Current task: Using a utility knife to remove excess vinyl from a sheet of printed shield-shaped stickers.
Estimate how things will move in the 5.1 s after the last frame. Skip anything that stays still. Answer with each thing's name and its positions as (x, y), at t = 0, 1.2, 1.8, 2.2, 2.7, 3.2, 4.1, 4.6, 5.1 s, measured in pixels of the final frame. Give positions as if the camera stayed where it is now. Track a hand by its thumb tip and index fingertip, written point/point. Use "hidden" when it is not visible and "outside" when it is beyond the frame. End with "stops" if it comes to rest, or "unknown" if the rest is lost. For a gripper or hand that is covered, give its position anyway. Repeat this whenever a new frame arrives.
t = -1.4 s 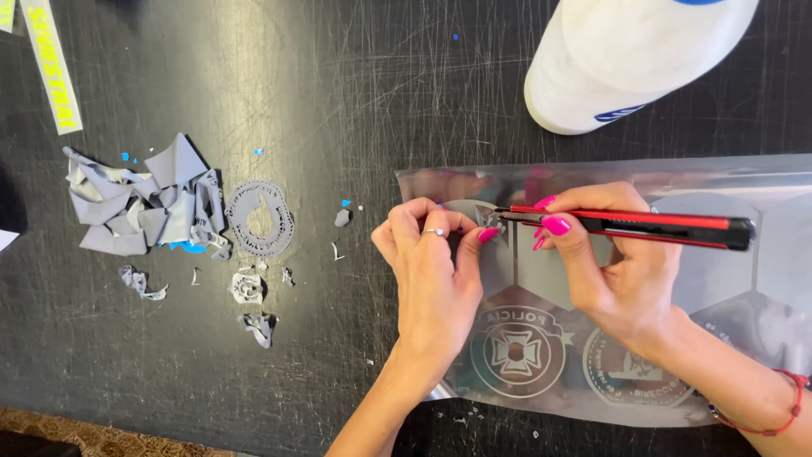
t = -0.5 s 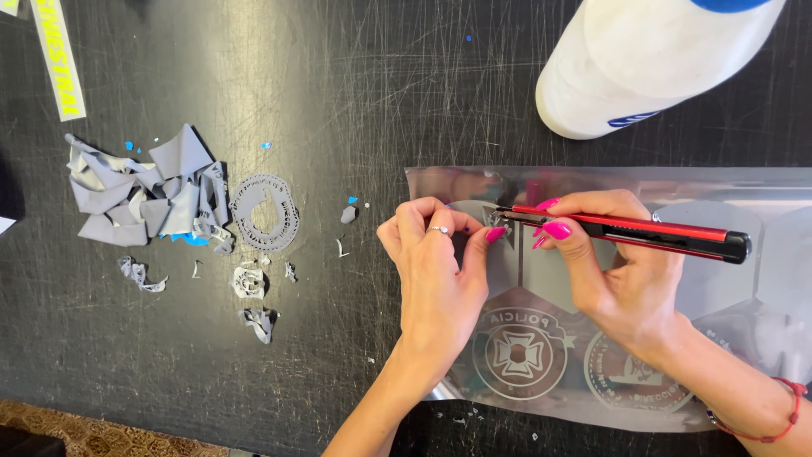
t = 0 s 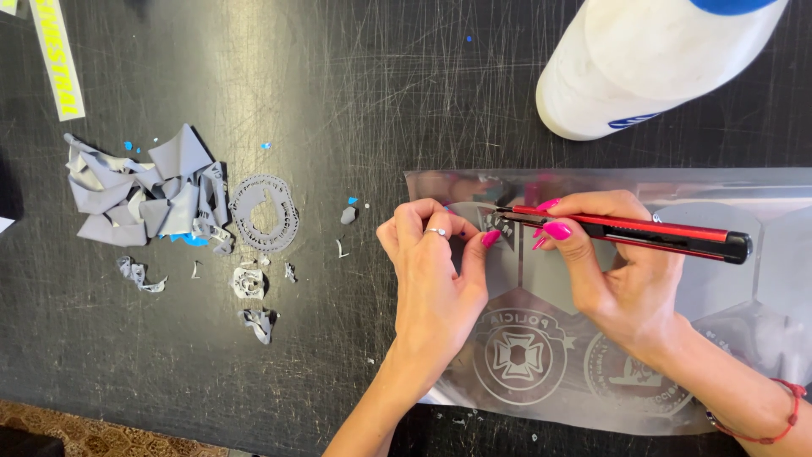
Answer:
red and black utility knife: (624, 230) (614, 238) (624, 234) (620, 231) (620, 229) (635, 225) (652, 210) (656, 202) (647, 177)
left hand: (481, 236)/(473, 248) (483, 231)/(475, 242) (477, 240)/(472, 253) (476, 239)/(469, 254) (477, 242)/(469, 254) (478, 240)/(469, 254) (477, 250)/(501, 217) (461, 266)/(493, 221) (487, 259)/(479, 225)
right hand: (557, 219)/(551, 216) (551, 224)/(547, 214) (557, 221)/(555, 213) (555, 219)/(553, 211) (556, 216)/(551, 211) (568, 212)/(565, 216) (590, 198)/(579, 217) (598, 190)/(573, 227) (616, 162)/(588, 188)

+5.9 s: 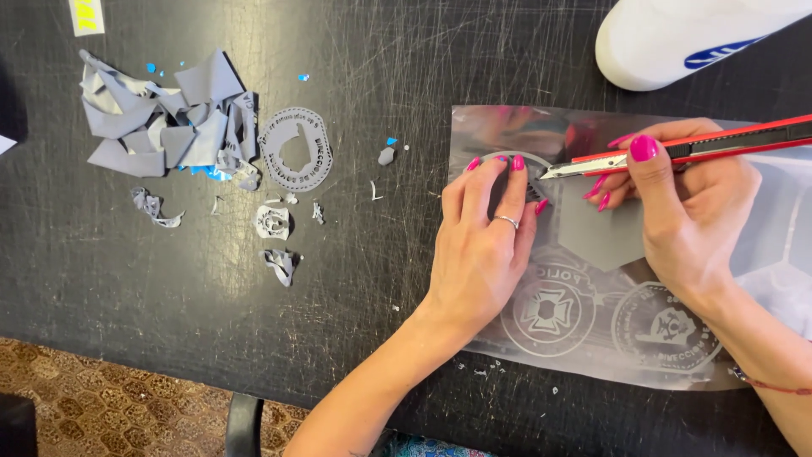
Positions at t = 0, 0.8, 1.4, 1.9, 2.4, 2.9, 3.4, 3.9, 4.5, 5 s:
red and black utility knife: (680, 151) (680, 150) (670, 151) (670, 153) (679, 159) (698, 156) (722, 151) (727, 152) (721, 151) (727, 154)
clear sheet with gray vinyl shield stickers: (651, 251) (650, 250) (637, 261) (641, 252) (635, 258) (647, 263) (652, 262) (675, 263) (726, 284) (664, 256)
left hand: (528, 203)/(520, 164) (527, 204)/(525, 164) (537, 215)/(551, 172) (530, 220)/(538, 185) (526, 249)/(530, 212) (559, 241)/(529, 257) (556, 239)/(546, 233) (558, 250)/(554, 193) (536, 234)/(547, 185) (568, 248)/(581, 234)
right hand: (636, 133)/(623, 156) (633, 132)/(619, 166) (644, 137)/(633, 148) (639, 136)/(627, 154) (639, 143)/(611, 183) (661, 134)/(634, 160) (667, 133)/(640, 164) (678, 133)/(653, 158) (674, 137)/(628, 181) (678, 140)/(629, 192)

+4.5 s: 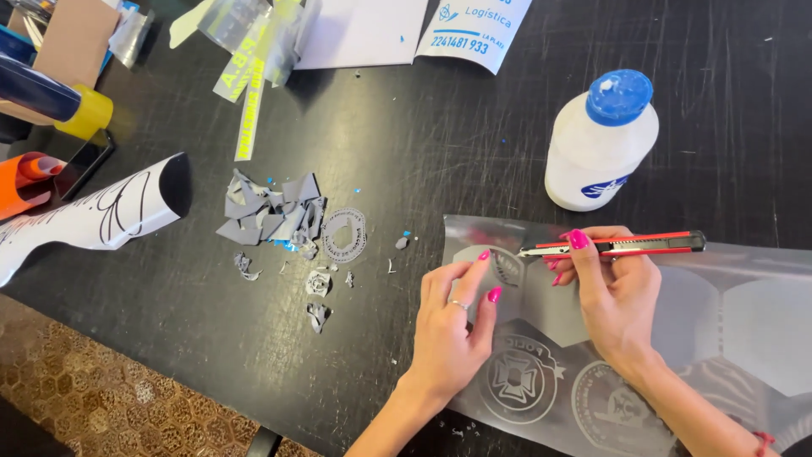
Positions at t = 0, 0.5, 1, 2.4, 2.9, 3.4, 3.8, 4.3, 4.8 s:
red and black utility knife: (613, 248) (617, 250) (612, 245) (624, 257) (698, 291) (601, 274) (594, 270) stops
clear sheet with gray vinyl shield stickers: (622, 343) (624, 344) (624, 344) (620, 360) (623, 393) (611, 378) (609, 376) (607, 373) (607, 370)
left hand: (487, 295)/(487, 257) (540, 327)/(553, 317) (532, 313)/(533, 304) (498, 268)/(485, 270) (503, 282)/(499, 284) (498, 282)/(486, 283) (495, 281)/(485, 283) stops
right hand: (577, 235)/(559, 266) (581, 238)/(561, 274) (580, 233)/(573, 237) (597, 236)/(593, 220) (664, 287)/(643, 270) (544, 263)/(544, 256) (542, 261)/(539, 254) stops

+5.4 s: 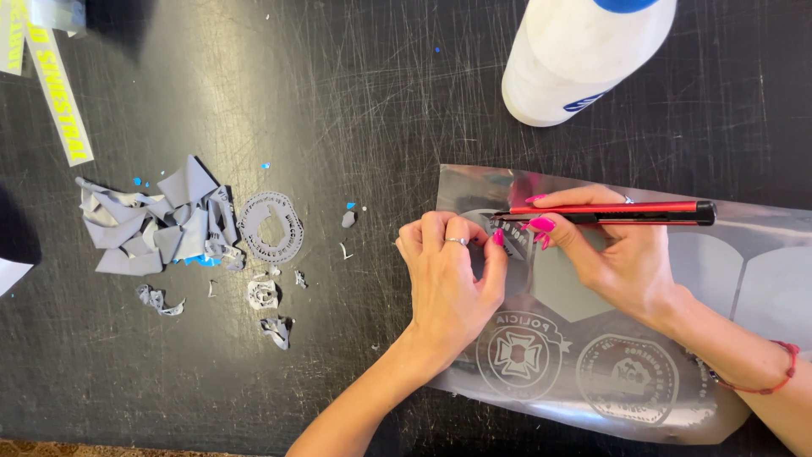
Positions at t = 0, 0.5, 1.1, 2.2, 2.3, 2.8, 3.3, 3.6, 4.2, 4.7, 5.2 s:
red and black utility knife: (605, 215) (606, 214) (608, 211) (598, 214) (602, 211) (595, 217) (595, 214) (600, 212) (597, 216) (586, 224) (585, 224)
clear sheet with gray vinyl shield stickers: (631, 305) (630, 303) (628, 303) (690, 323) (691, 321) (634, 328) (630, 318) (633, 312) (630, 308) (621, 304) (620, 303)
left hand: (491, 239)/(478, 247) (489, 243)/(480, 250) (488, 244)/(479, 251) (499, 251)/(483, 257) (497, 250)/(484, 257) (451, 249)/(452, 235) (472, 242)/(466, 225) (484, 225)/(464, 224) (471, 234)/(468, 241) stops
right hand: (544, 220)/(539, 206) (545, 219)/(540, 205) (551, 212)/(543, 203) (551, 220)/(537, 205) (552, 218)/(540, 204) (544, 221)/(536, 208) (543, 217)/(535, 205) (547, 215)/(539, 203) (542, 218)/(533, 209) (528, 230)/(525, 217) (526, 231)/(524, 215)

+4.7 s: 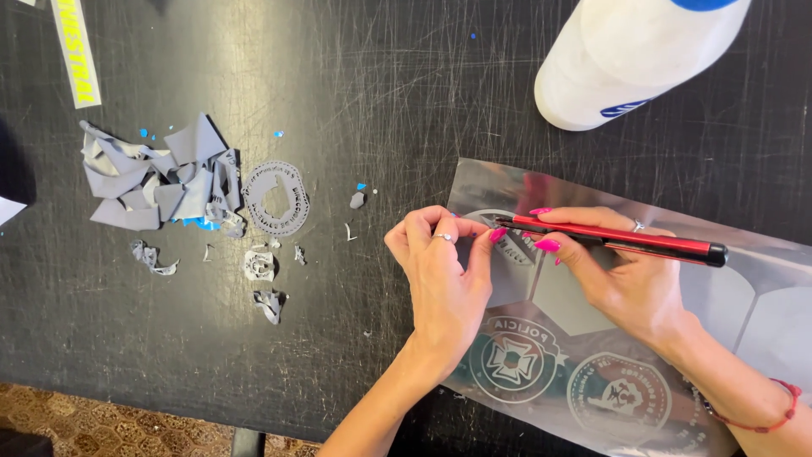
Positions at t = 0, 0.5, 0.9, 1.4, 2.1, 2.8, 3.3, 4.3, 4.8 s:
red and black utility knife: (609, 239) (608, 238) (609, 237) (608, 237) (599, 239) (603, 238) (592, 248) (588, 253) (600, 242)
left hand: (486, 229)/(481, 235) (481, 232)/(480, 237) (478, 235)/(478, 241) (480, 236)/(477, 240) (479, 238)/(476, 242) (477, 246)/(475, 253) (474, 251)/(472, 258) (473, 251)/(470, 255) (477, 268)/(468, 260)
right hand: (547, 237)/(546, 223) (544, 237)/(544, 221) (547, 237)/(544, 219) (549, 237)/(544, 221) (537, 241)/(534, 223) (542, 238)/(539, 219) (534, 250)/(529, 226) (527, 256)/(524, 227) (544, 242)/(537, 219)

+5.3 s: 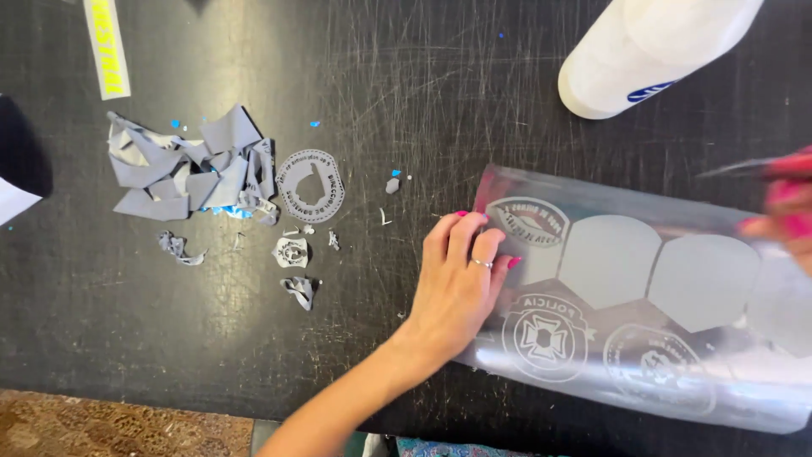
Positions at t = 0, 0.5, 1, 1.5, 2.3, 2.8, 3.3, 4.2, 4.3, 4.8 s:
red and black utility knife: (784, 166) (611, 177) (613, 173) (609, 176) stops
clear sheet with gray vinyl shield stickers: (653, 302) (657, 294) (648, 287) (648, 285) (658, 284) (658, 287) (659, 283) (644, 277) stops
left hand: (505, 255)/(496, 236) (504, 261)/(504, 235) (507, 260)/(504, 230) (509, 258)/(505, 228) (498, 215)/(503, 210) (509, 210)/(501, 211) (493, 212)/(494, 204) (494, 207)/(497, 203) (494, 204)/(497, 203) (487, 204)/(494, 211)
right hand: (803, 165)/(751, 166) (569, 186)/(575, 175) (566, 180)/(575, 173) (564, 186)/(574, 178) (565, 183)/(576, 174) (564, 182)/(569, 172) (568, 181)/(573, 171) (560, 183)/(559, 189) (560, 183)/(559, 187) (559, 187)/(554, 202)

